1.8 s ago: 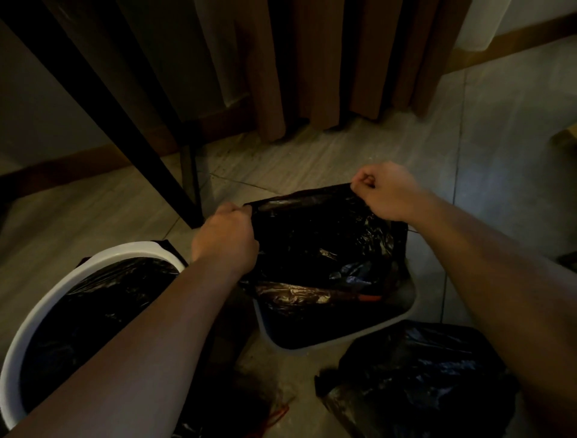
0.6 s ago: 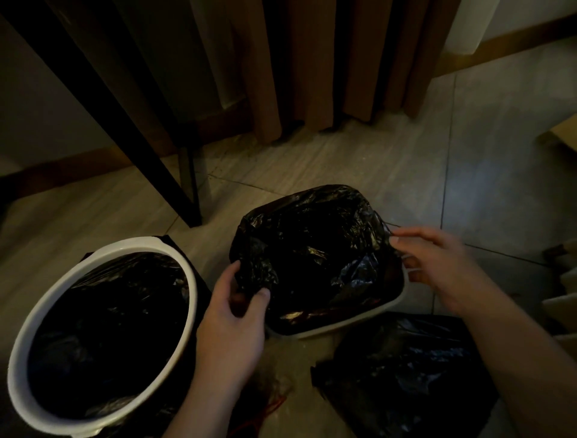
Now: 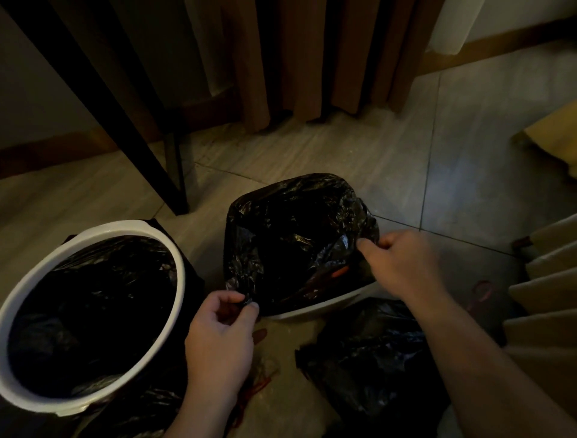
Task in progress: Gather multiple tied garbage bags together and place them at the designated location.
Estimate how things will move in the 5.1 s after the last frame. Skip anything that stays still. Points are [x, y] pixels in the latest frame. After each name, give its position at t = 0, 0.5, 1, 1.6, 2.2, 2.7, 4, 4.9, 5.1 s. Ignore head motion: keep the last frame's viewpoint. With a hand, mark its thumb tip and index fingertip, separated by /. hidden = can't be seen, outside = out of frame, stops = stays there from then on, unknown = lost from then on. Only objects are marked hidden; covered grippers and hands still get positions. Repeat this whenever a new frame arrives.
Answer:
black bin liner: [300, 242] [305, 243] [302, 241] [301, 245] [301, 245] [296, 253] [288, 257] [290, 247] [290, 251]
left hand: [254, 298]/[245, 292] [256, 317]/[245, 305] [240, 293]/[244, 306] [242, 305]/[235, 306] [243, 318]/[239, 319] [244, 331]/[237, 319] [238, 269]/[236, 251] stops
right hand: [359, 239]/[378, 265] [379, 261]/[381, 264] [381, 267]/[381, 270] [379, 274]/[385, 273] [383, 280]/[370, 276] [376, 281]/[367, 278] [288, 228]/[289, 212] [287, 277]/[293, 273] [296, 291]/[304, 287]

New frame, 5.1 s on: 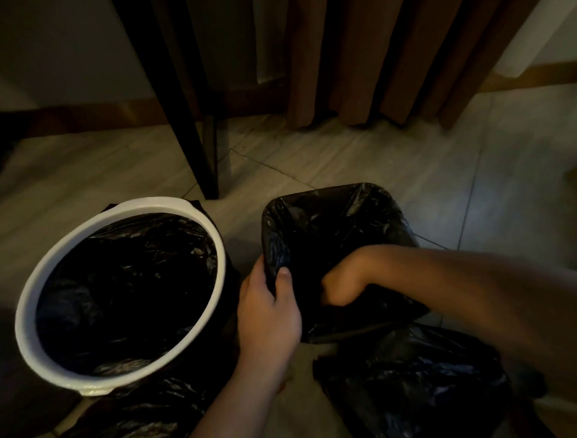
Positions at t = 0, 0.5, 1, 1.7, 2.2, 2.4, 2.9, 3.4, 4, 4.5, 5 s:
left hand: [281, 264]/[274, 249] [277, 275]/[277, 263] [281, 278]/[280, 262] [280, 269]/[275, 252] [279, 266]/[271, 256] [280, 267]/[272, 254] [280, 266]/[274, 263] outside outside [423, 405]/[413, 405] [411, 398]/[402, 393]
right hand: [327, 299]/[333, 296] [335, 289]/[336, 289] [329, 295]/[332, 279] [308, 289]/[308, 284] [378, 252]/[383, 245] [411, 246]/[403, 229] [417, 253]/[411, 241] outside [542, 388]/[538, 387] [510, 362]/[525, 358] [500, 429]/[499, 386]

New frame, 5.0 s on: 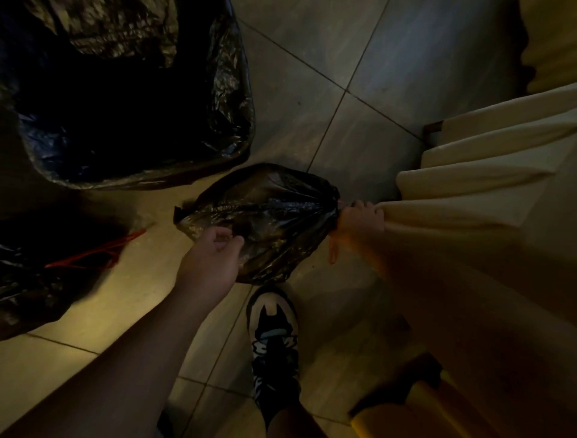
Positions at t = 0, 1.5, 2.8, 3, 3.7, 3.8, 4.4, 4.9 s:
small tied black garbage bag: [261, 221] [262, 232] outside outside outside [31, 389] [38, 385] outside
crinkled tied black garbage bag: [45, 271] [45, 271] [45, 271] [45, 271] [45, 271] [45, 271] [12, 267] outside
left hand: [239, 233]/[236, 230] [317, 245]/[332, 261] unknown
right hand: [329, 243]/[341, 214] [358, 252]/[357, 252] unknown

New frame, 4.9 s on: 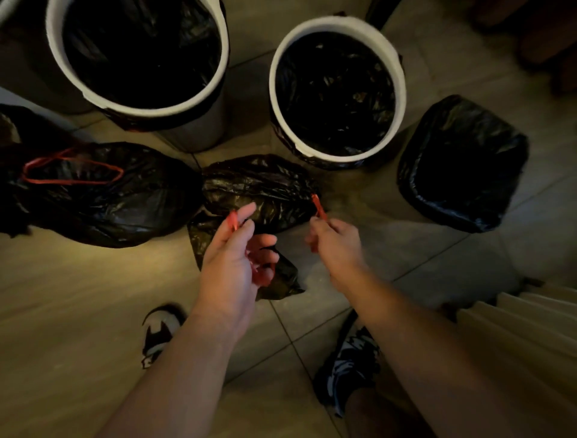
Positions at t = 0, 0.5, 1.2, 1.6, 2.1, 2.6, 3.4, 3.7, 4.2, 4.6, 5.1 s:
small tied black garbage bag: [257, 266] [174, 259] outside outside outside outside outside outside outside outside outside
crinkled tied black garbage bag: [260, 191] [214, 217] outside outside outside outside outside outside outside outside outside
plump tied black garbage bag: [117, 194] [117, 194] [117, 194] [117, 194] [117, 194] [117, 194] [39, 178] outside outside outside outside
left hand: [248, 220]/[256, 202] [191, 249]/[242, 257] outside outside outside outside outside outside outside outside outside
right hand: [313, 218]/[307, 231] [232, 247]/[228, 263] outside [36, 304]/[8, 334] [107, 249]/[100, 261] [13, 143]/[31, 117] outside outside outside outside unknown

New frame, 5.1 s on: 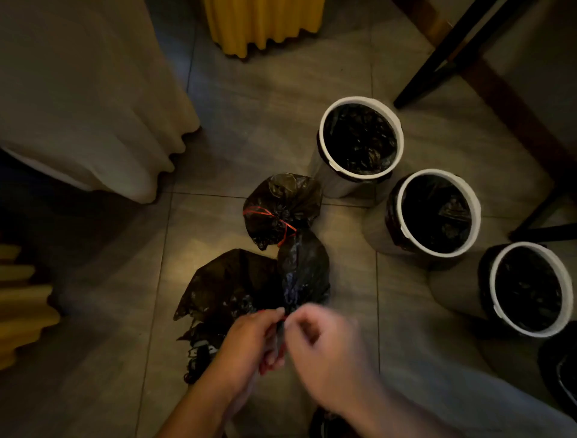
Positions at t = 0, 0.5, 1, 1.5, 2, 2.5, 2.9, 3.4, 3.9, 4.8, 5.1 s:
small tied black garbage bag: [221, 325] [207, 306] [210, 283] [194, 280] [174, 286] [179, 283] [184, 287] [186, 298] [191, 311] outside hidden
crinkled tied black garbage bag: [230, 289] [218, 272] [223, 252] [206, 247] [185, 251] [189, 251] [195, 254] [198, 263] [203, 277] outside hidden
plump tied black garbage bag: [303, 269] [289, 273] [288, 265] [280, 258] [261, 265] [268, 263] [273, 263] [276, 268] [282, 273] outside outside
round tied black garbage bag: [282, 208] [282, 208] [283, 207] [278, 204] [279, 204] [280, 205] [282, 204] [275, 205] [275, 208] [289, 327] outside
left hand: [284, 312]/[285, 335] [282, 279]/[273, 300] [278, 260]/[269, 277] [262, 261]/[250, 272] [242, 261]/[230, 278] [248, 260]/[236, 274] [252, 264]/[242, 278] [256, 266]/[252, 280] [259, 286]/[255, 301] outside unknown
right hand: [285, 323]/[282, 329] [289, 242]/[294, 235] [292, 239]/[293, 244] [291, 205]/[292, 215] [257, 227]/[256, 221] [268, 216]/[271, 210] [269, 212]/[272, 211] [271, 204]/[281, 208] [300, 218]/[300, 226] [326, 340]/[340, 350] unknown

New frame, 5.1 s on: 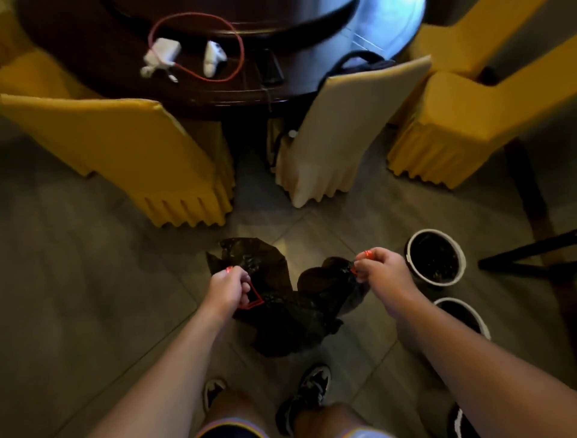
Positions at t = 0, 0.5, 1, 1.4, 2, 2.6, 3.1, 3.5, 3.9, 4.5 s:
small tied black garbage bag: [233, 275] [31, 348] outside outside outside outside hidden hidden hidden hidden
crinkled tied black garbage bag: [257, 268] [68, 313] outside outside outside outside hidden hidden hidden hidden
plump tied black garbage bag: [290, 323] [118, 378] outside outside outside outside outside hidden hidden hidden
round tied black garbage bag: [332, 285] [180, 316] outside outside outside outside outside hidden hidden hidden
left hand: [238, 277]/[244, 283] [92, 324]/[94, 334] outside outside outside outside unknown
right hand: [351, 264]/[348, 256] [195, 277]/[195, 264] outside outside outside outside outside unknown

